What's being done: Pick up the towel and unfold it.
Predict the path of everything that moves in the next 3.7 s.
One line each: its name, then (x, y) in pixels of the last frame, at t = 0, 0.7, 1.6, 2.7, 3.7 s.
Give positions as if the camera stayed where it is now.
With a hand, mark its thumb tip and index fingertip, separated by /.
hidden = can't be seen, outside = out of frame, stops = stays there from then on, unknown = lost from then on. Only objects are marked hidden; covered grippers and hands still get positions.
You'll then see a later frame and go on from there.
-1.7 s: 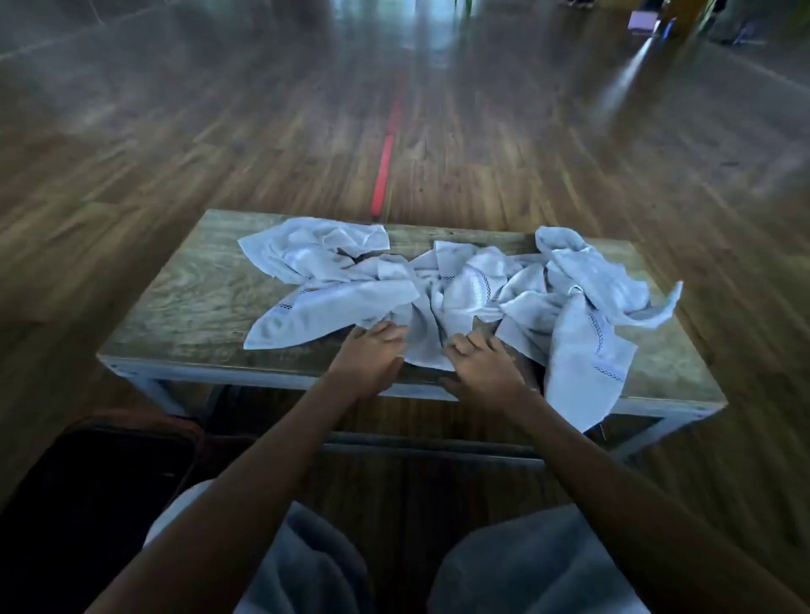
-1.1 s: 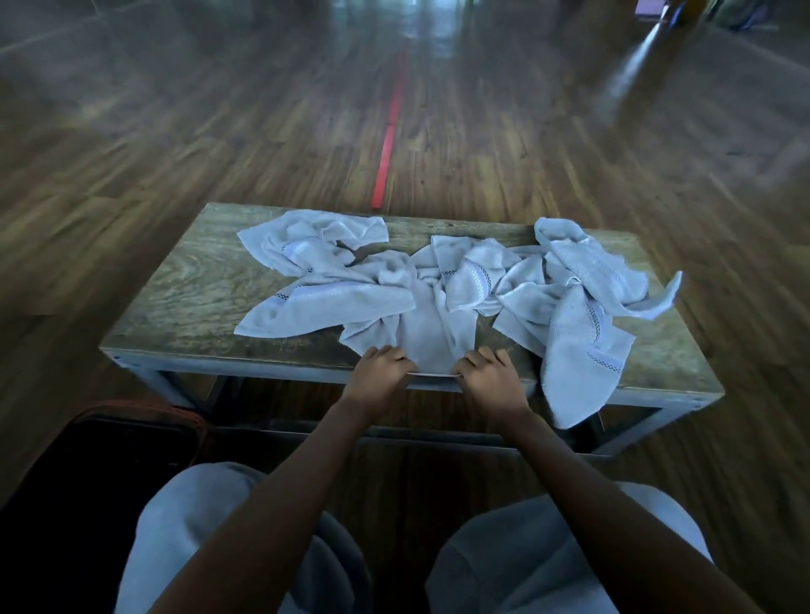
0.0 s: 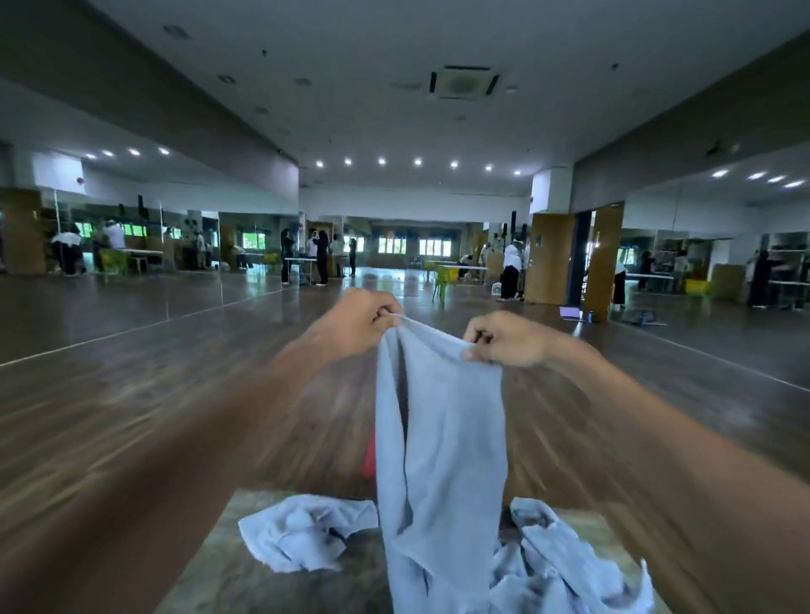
white towel with checkered stripe: (440, 462) (399, 473) (447, 473) (426, 486) (383, 431)
left hand: (397, 317)/(400, 319) (386, 354)/(392, 346) (428, 355)/(416, 367) (411, 302)/(410, 316) (302, 235)/(314, 251)
right hand: (460, 346)/(466, 346) (474, 357)/(472, 361) (442, 333)/(453, 336) (445, 403)/(453, 403) (522, 303)/(518, 308)

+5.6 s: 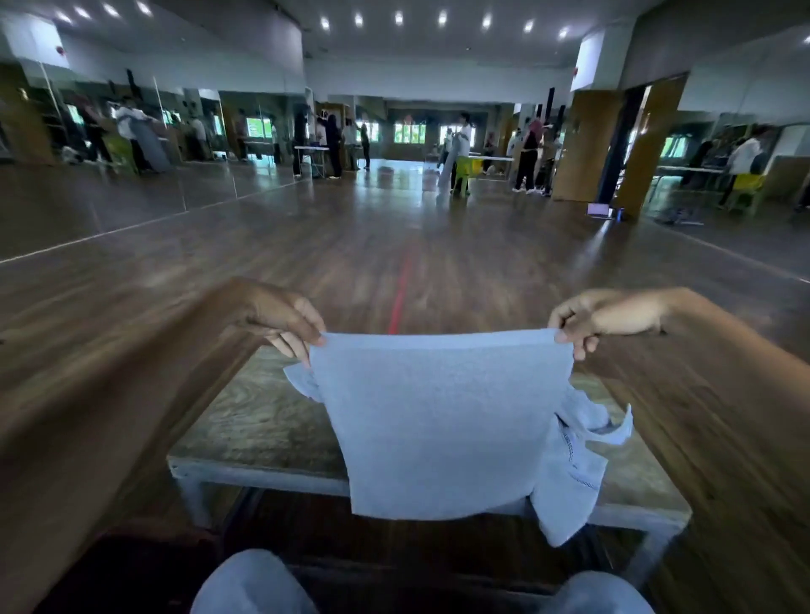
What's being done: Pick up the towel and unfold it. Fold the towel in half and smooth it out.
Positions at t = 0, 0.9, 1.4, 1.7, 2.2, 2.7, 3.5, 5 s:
white towel with checkered stripe: (440, 430) (437, 413) (441, 265) (440, 253) (428, 315) (424, 384) (426, 416) (430, 273)
left hand: (321, 345)/(319, 343) (345, 324)/(344, 325) (322, 104)/(332, 111) (311, 51)/(319, 61) (339, 122)/(339, 119) (344, 320)/(353, 319) (358, 450)/(361, 447) (331, 178)/(335, 188)
right hand: (556, 346)/(556, 351) (536, 327)/(532, 330) (589, 111)/(576, 121) (595, 49)/(584, 63) (542, 138)/(537, 139) (510, 332)/(502, 334) (514, 480)/(505, 462) (535, 202)/(531, 208)

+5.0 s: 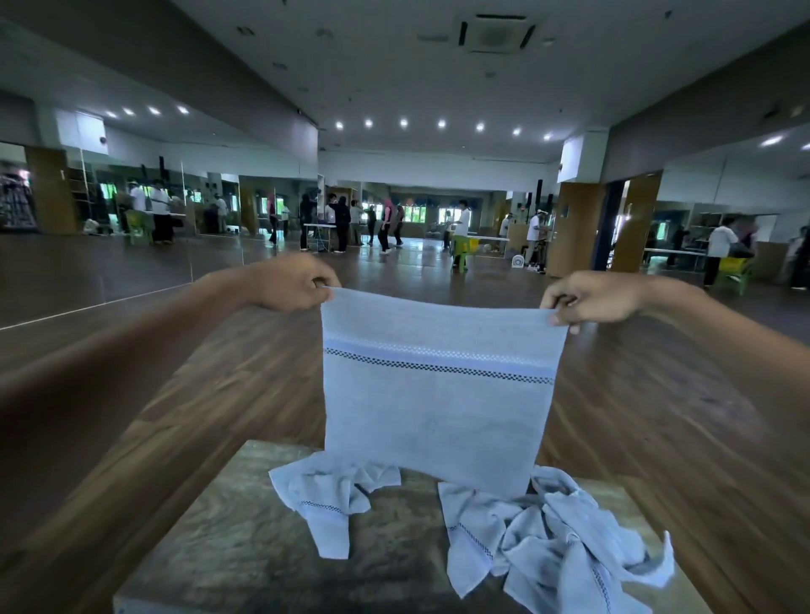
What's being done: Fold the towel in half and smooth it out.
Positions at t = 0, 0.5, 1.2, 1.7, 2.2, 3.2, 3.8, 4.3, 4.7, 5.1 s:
white towel with checkered stripe: (438, 392) (434, 435) (437, 474) (428, 581) (429, 561) (425, 534) (447, 416) (454, 423) (452, 498) (435, 506)
left hand: (335, 290)/(339, 298) (350, 330)/(354, 334) (342, 435)/(349, 435) (327, 608)/(336, 605) (352, 517)/(356, 517) (346, 490)/(354, 492) (335, 356)/(337, 351) (336, 365)/(339, 360) (337, 451)/(345, 445) (347, 500)/(351, 495)
right hand: (549, 318)/(545, 324) (542, 357)/(538, 361) (538, 464)/(531, 461) outside (508, 530)/(499, 522) (508, 504)/(499, 505) (557, 379)/(556, 378) (570, 378)/(563, 374) (564, 462)/(558, 456) (538, 510)/(533, 505)

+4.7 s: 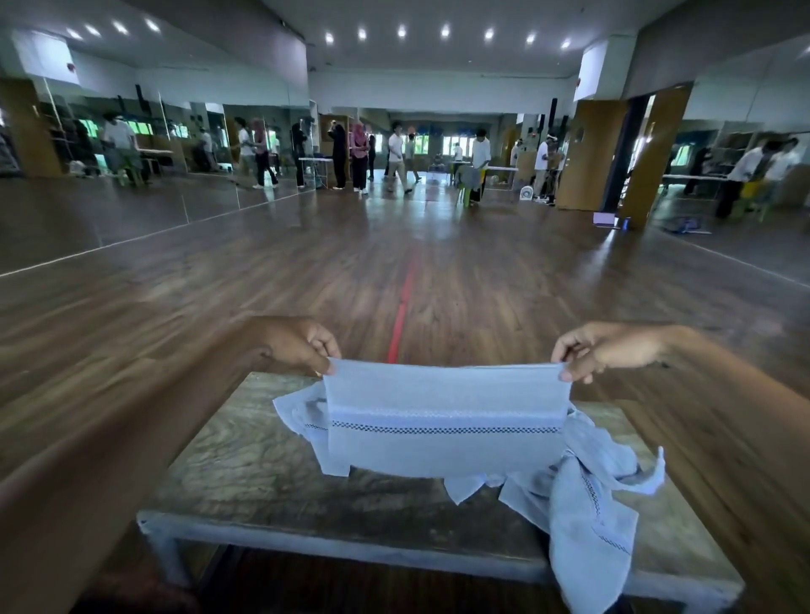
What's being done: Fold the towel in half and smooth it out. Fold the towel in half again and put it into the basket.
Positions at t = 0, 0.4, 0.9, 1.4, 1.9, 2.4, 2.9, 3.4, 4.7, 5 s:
white towel with checkered stripe: (447, 418) (432, 427) (427, 501) (426, 500) (425, 500) (426, 500) (424, 498) (433, 485) (454, 493) (430, 486)
left hand: (329, 375)/(336, 369) (344, 422)/(348, 417) (326, 552)/(335, 532) (401, 497)/(390, 470) (368, 509)/(363, 486) (340, 536)/(317, 544) (345, 522)/(332, 529) (396, 486)/(391, 473) (463, 461)/(451, 460) (436, 443)/(414, 449)
right hand: (565, 382)/(559, 376) (535, 428)/(530, 424) (519, 552)/(519, 548) (427, 510)/(434, 492) (450, 509)/(470, 474) (411, 476)/(415, 463) (368, 462)/(370, 470) (412, 417)/(414, 432) (472, 455)/(472, 454) (461, 495)/(457, 484)

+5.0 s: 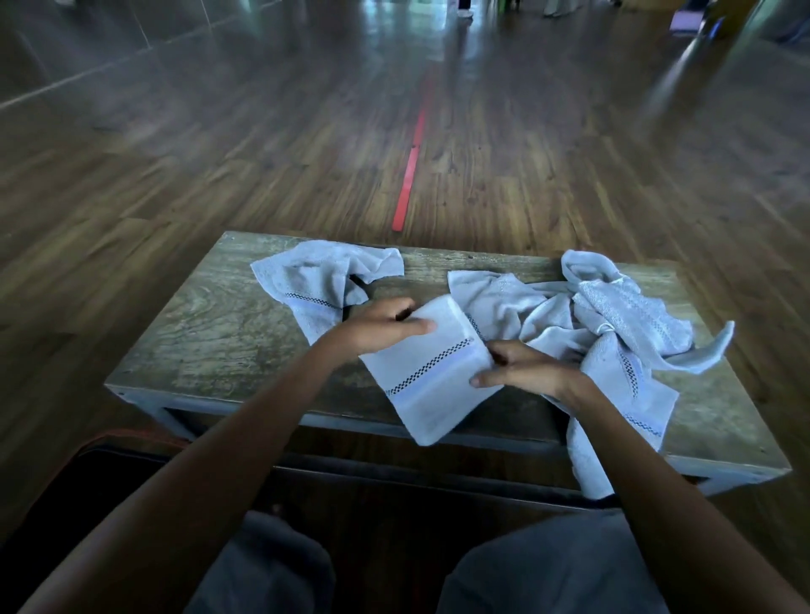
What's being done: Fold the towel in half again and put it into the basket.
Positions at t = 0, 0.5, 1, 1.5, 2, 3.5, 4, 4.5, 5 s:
white towel with checkered stripe: (430, 370) (419, 389) (420, 392) (417, 389) (436, 375) (431, 380) (436, 376) stops
left hand: (440, 321)/(411, 328) (381, 338)/(379, 348) (387, 343)/(387, 340) (384, 329)/(381, 328) (394, 398)/(392, 395) (394, 361)/(378, 373) (449, 382)/(444, 349) (445, 386)/(443, 352) (432, 365)/(432, 336)
right hand: (469, 379)/(465, 366) (461, 352)/(460, 340) (462, 354)/(467, 350) (439, 347)/(447, 338) (428, 365)/(441, 332) (485, 333)/(474, 326) (477, 408)/(480, 411) (482, 409)/(501, 430) (502, 366)/(514, 374)

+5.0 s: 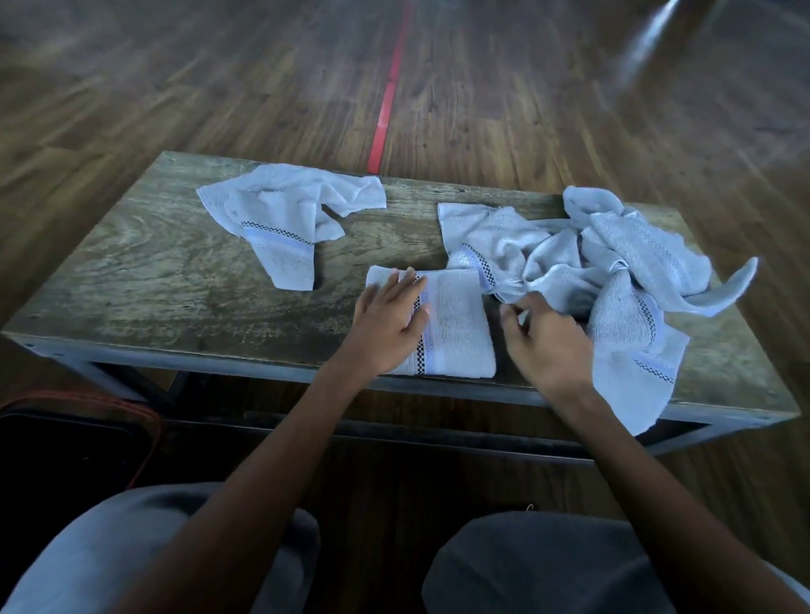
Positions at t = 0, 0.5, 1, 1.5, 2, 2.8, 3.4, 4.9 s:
white towel with checkered stripe: (432, 322) (424, 324) (425, 323) (427, 324) (337, 314) outside (55, 514) outside
left hand: (425, 305)/(424, 273) (400, 325)/(383, 286) (387, 309)/(361, 306) (385, 302)/(373, 293) (281, 293)/(275, 258) outside (17, 557)/outside (2, 377)/(4, 367)
right hand: (509, 305)/(520, 315) (442, 322)/(461, 281) (465, 306)/(485, 315) (471, 301)/(478, 296) (410, 281)/(404, 252) outside (79, 473)/(48, 473) (118, 350)/(129, 319)

